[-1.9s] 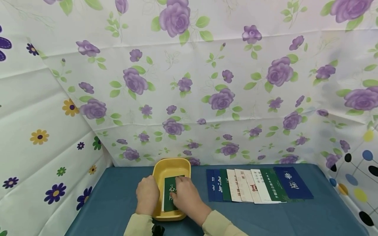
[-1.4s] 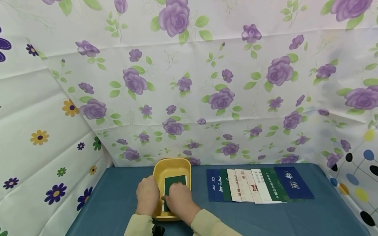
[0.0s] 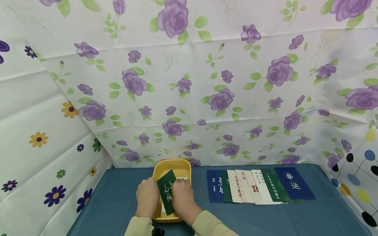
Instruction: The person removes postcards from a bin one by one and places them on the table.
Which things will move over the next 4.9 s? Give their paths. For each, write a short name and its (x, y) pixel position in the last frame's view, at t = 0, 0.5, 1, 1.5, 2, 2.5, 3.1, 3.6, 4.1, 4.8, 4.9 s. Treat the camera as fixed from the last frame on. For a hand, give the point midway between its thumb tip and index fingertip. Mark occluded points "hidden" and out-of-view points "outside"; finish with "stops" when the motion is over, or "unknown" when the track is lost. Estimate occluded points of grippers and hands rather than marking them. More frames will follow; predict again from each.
dark green postcard with large white characters: (168, 192) (173, 189) (177, 179) (192, 169) (209, 164) (232, 158) (272, 155) (297, 169) (300, 177) stops
right hand: (175, 188) (177, 187) (182, 177) (197, 170) (214, 166) (236, 160) (277, 156) (304, 169) (306, 177) (304, 181) (304, 181)

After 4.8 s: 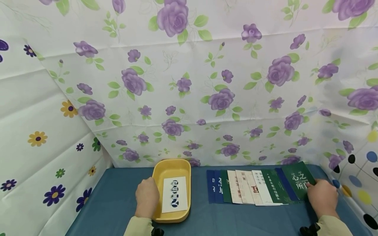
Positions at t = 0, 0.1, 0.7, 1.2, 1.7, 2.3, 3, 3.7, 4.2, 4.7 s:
right hand: (305, 182) (305, 182) (306, 181) (273, 156) (204, 162) (165, 187) (170, 195) (172, 196) (173, 189) (177, 186)

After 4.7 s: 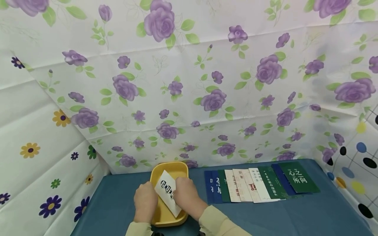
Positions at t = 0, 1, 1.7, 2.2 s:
white postcard with blue circled characters: (168, 193) (211, 163) (257, 155) hidden
right hand: (174, 188) (215, 160) (262, 151) unknown

